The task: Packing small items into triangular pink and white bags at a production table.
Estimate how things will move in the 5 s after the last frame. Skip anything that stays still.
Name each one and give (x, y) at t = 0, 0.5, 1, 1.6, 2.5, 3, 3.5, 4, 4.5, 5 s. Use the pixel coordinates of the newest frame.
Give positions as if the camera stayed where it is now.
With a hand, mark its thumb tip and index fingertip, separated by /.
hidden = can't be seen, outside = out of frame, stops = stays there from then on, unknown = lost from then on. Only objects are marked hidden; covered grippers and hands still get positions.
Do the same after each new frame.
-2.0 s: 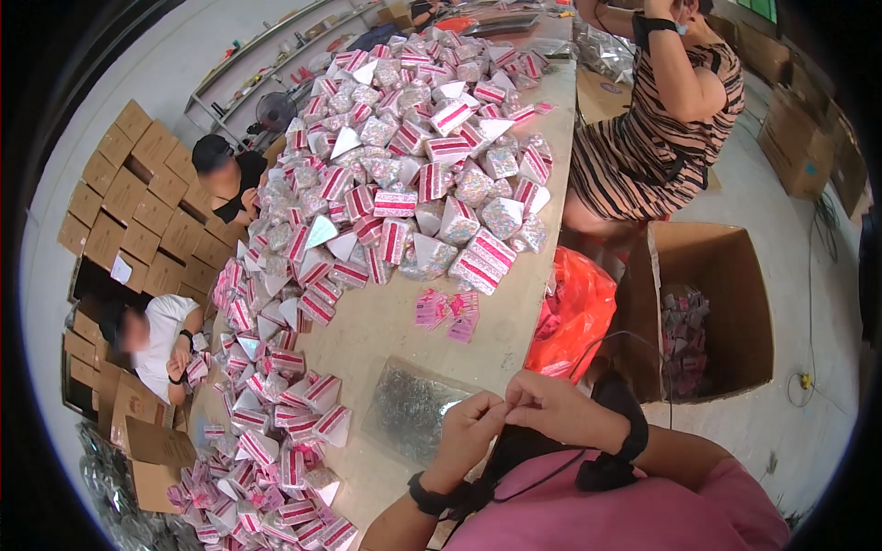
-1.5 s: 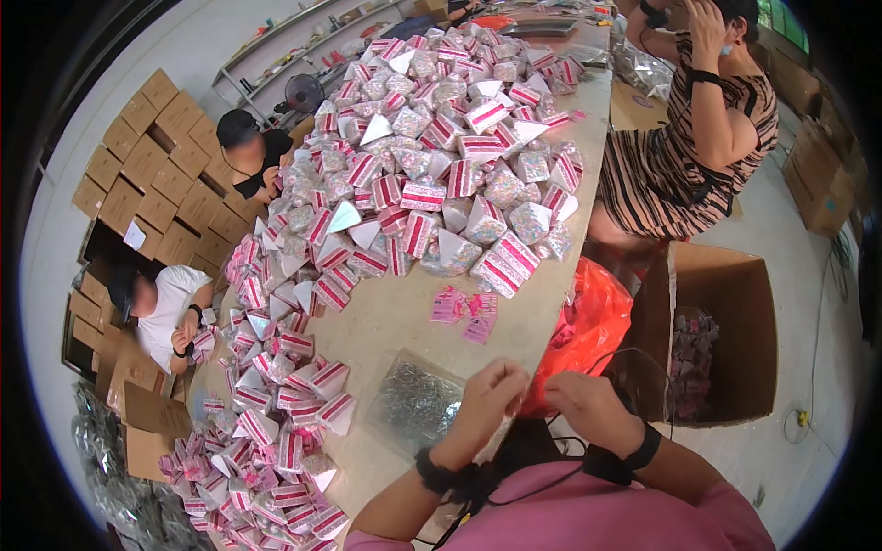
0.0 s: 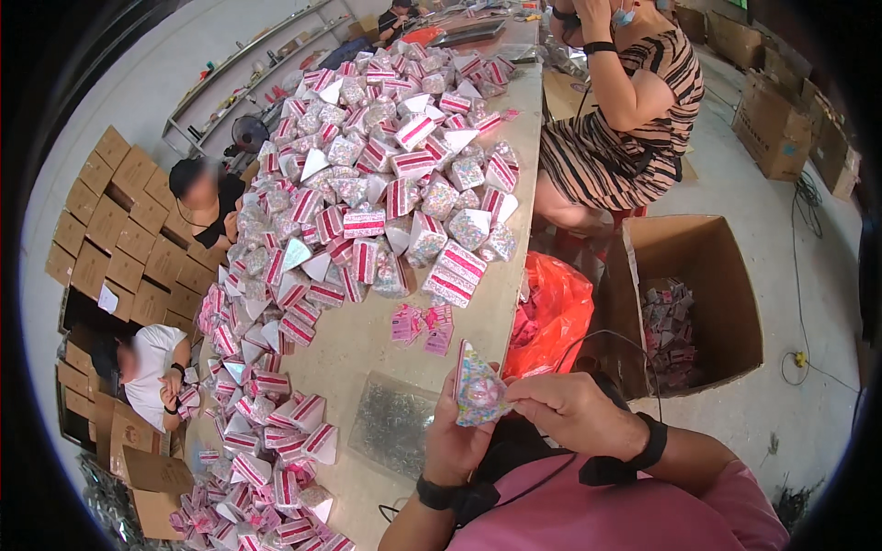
triangular pink and white cake-slice packet: (477, 387) (481, 385) (479, 383) (478, 382) (478, 384) (466, 386) (257, 457) stops
left hand: (444, 397)/(473, 360) (463, 410)/(473, 360) (465, 407)/(467, 360) (475, 410)/(460, 360) (484, 409)/(461, 367) (430, 406)/(435, 381) (323, 461)/(304, 445) (405, 431)/(397, 430) (380, 431)/(377, 430) (370, 429)/(371, 426)
right hand: (520, 405)/(509, 393) (526, 404)/(517, 392) (525, 402)/(519, 392) (526, 399)/(528, 394) (528, 400)/(524, 393) (483, 391)/(479, 380) (505, 377)/(500, 379) (513, 390)/(509, 392) (508, 397)/(505, 399) (508, 398)/(505, 401)

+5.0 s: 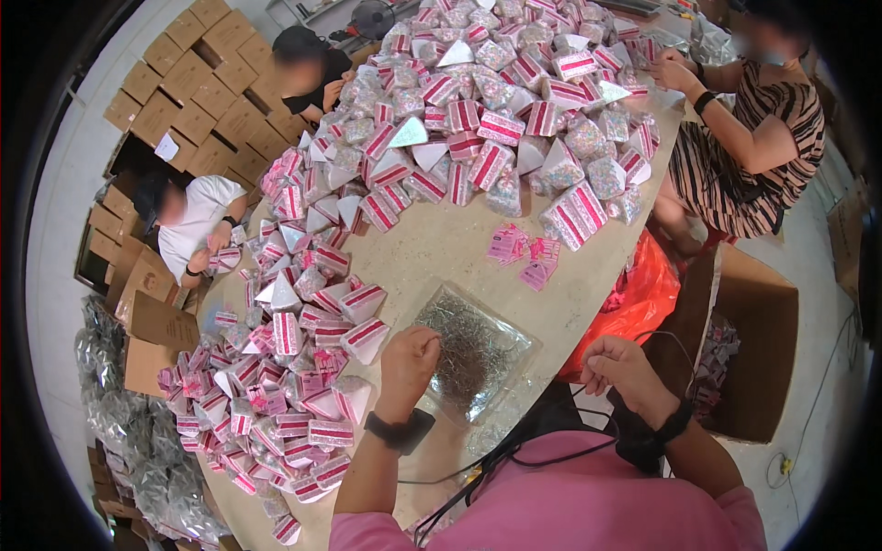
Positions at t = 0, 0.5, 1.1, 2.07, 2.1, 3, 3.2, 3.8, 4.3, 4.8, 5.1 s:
pink paper hang tag: (537, 270) (537, 270) (537, 270) (537, 270) (537, 270) (534, 249) (520, 282) (598, 306) (601, 330) (628, 322) (668, 327)
pink paper hang tag: hidden hidden hidden hidden hidden hidden hidden hidden hidden (583, 365) (413, 330)
left hand: (434, 341)/(435, 338) (432, 339)/(425, 341) (429, 338)/(437, 352) (556, 350)/(560, 362) (559, 347)/(563, 358) (511, 249)/(504, 256) (514, 248)/(513, 256) (587, 294)/(592, 300) (538, 298)/(560, 302) (592, 338)/(597, 328) (410, 320)/(408, 310)
right hand: (591, 359)/(586, 361) (588, 364)/(582, 366) (556, 373)/(551, 372) (576, 380)/(570, 365) (581, 376)/(575, 362) (641, 343)/(639, 344) (630, 330)/(628, 330) (605, 309)/(606, 307) (607, 291)/(600, 295) (640, 256)/(635, 261) (699, 248)/(693, 257)

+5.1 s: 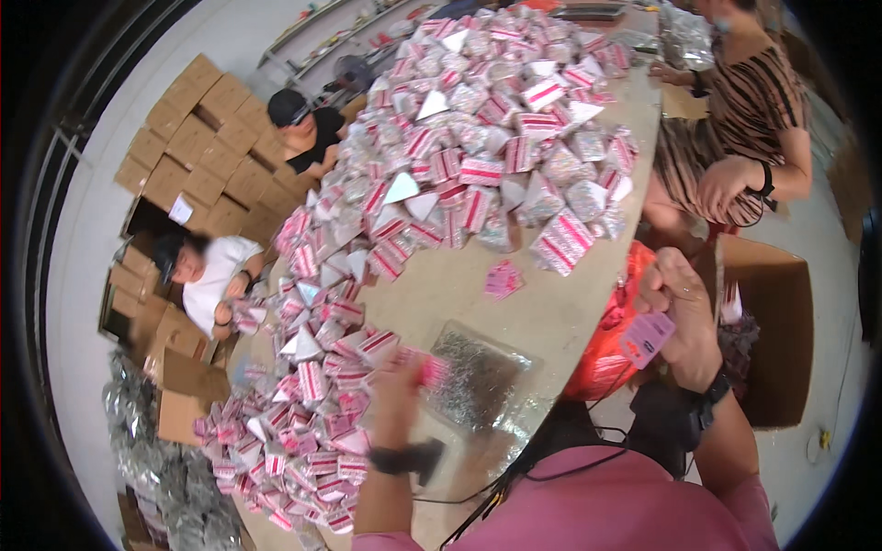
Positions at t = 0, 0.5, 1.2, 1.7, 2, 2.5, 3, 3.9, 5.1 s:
triangular pink and white cake-slice packet: (554, 253) (554, 253) (554, 253) (554, 253) (554, 253) (551, 260) (531, 305) (570, 364) (568, 355)
pink paper hang tag: (645, 337) (595, 415) (604, 433) (606, 390) (606, 366) (619, 359) (612, 362) hidden hidden
pink paper hang tag: (425, 368) (406, 348) stops
left hand: (417, 359)/(415, 350) (562, 395)/(553, 352) (560, 406)/(547, 405) (567, 381)/(564, 402) (571, 301)/(568, 300) (547, 236)/(527, 240) (504, 308)/(527, 288) (553, 386)/(580, 357) (542, 370)/(580, 338)
right hand: (669, 255)/(665, 265) (563, 363)/(568, 364) (560, 397)/(558, 403) (576, 399)/(578, 390) (614, 371)/(615, 362) (633, 369)/(635, 366) (623, 365)/(619, 365) (623, 375)/(614, 371) (609, 380)/(604, 374)

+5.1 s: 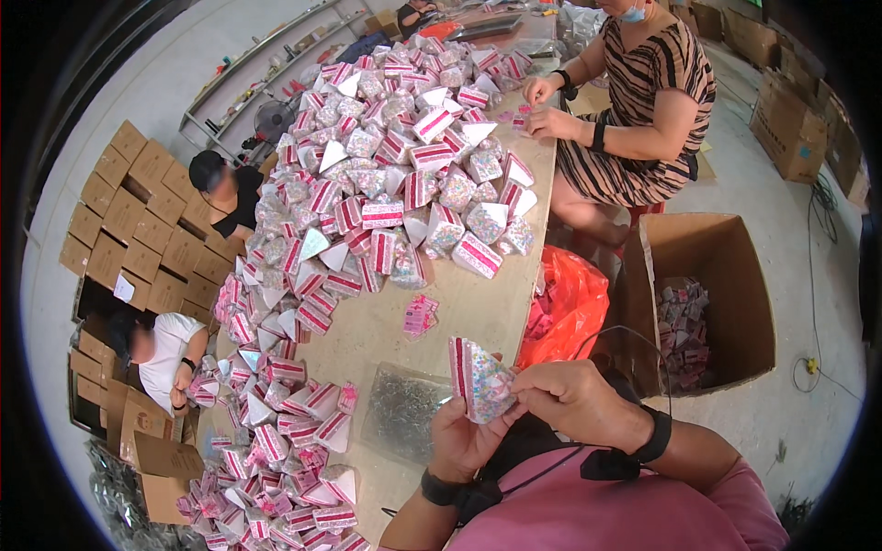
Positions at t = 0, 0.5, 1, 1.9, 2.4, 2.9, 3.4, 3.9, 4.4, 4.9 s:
triangular pink and white cake-slice packet: (480, 379) (480, 377) (482, 380) (484, 378) (487, 379) (486, 382) (300, 423) (243, 453) stops
pink paper hang tag: hidden hidden hidden hidden hidden (564, 414) (353, 403) hidden hidden hidden
left hand: (460, 398)/(496, 358) (463, 399)/(494, 356) (467, 403)/(493, 360) (491, 401)/(482, 355) (493, 403)/(488, 359) (492, 408)/(492, 364) (297, 444)/(306, 424) (396, 391)/(385, 376) (406, 404)/(395, 396) (381, 402)/(379, 401)
right hand: (525, 395)/(518, 390) (527, 395)/(522, 393) (528, 394)/(527, 393) (538, 389)/(546, 385) (538, 381)/(544, 381) (523, 383)/(525, 376) (486, 382)/(483, 373) (518, 391)/(516, 392) (539, 389)/(535, 391) (523, 395)/(521, 398)

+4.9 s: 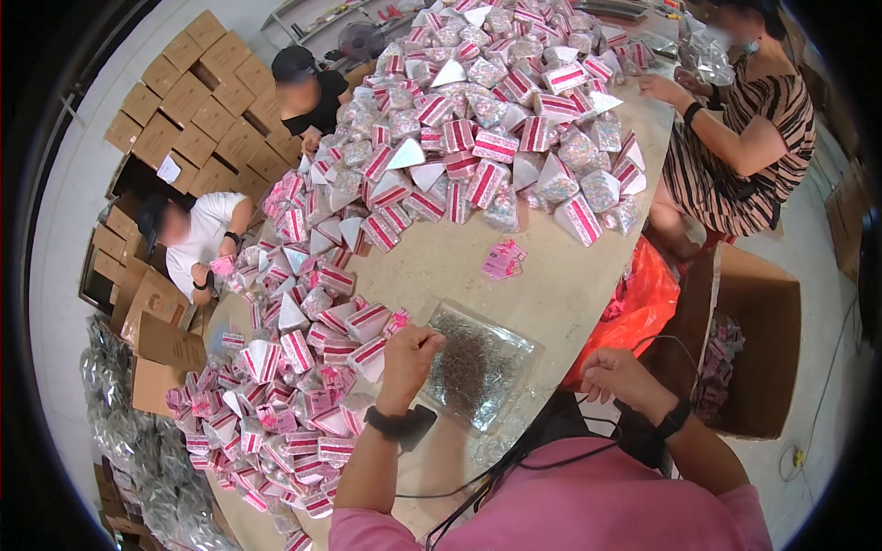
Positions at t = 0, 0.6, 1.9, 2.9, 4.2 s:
pink paper hang tag: (503, 259) (503, 259) (496, 260) (580, 326) (622, 410)
left hand: (440, 340)/(437, 338) (434, 333)/(446, 334) (504, 270)/(481, 257) (587, 349)/(585, 297) (613, 389)/(629, 344)
right hand: (589, 373)/(583, 376) (550, 381)/(546, 377) (657, 340)/(659, 342) (623, 334)/(621, 334) (612, 378)/(606, 388)

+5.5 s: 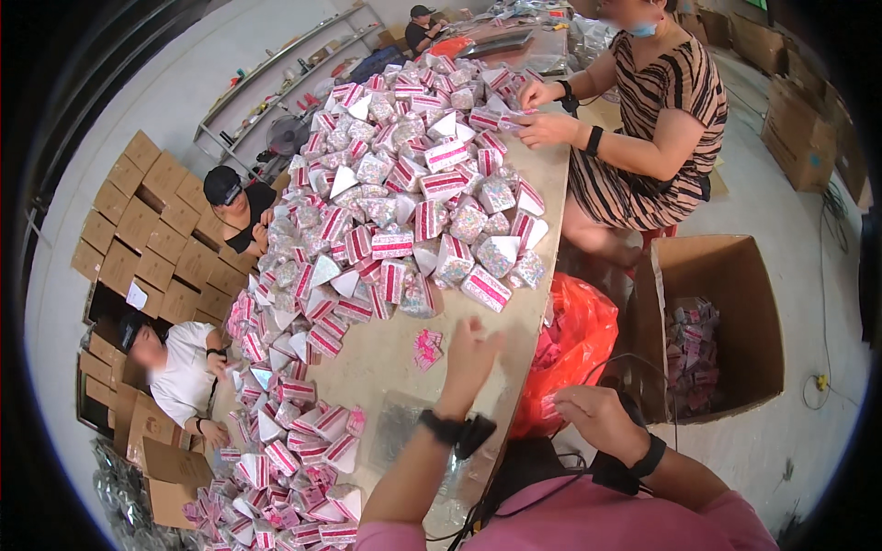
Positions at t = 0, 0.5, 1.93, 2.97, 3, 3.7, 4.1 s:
triangular pink and white cake-slice packet: (485, 289) (474, 282) (474, 421) (475, 415) (476, 415) (488, 408) (489, 407)
left hand: (498, 333)/(478, 322) (495, 287)/(444, 287) (471, 425)/(475, 391) (486, 422)/(463, 400) (487, 422)/(463, 400) (510, 424)/(473, 391) (514, 424)/(469, 390)
right hand: (562, 408)/(559, 403) (591, 400)/(590, 397) (525, 450)/(519, 436) (531, 438)/(534, 435) (532, 437)/(535, 435) (530, 430)/(537, 427) (534, 430)/(541, 427)

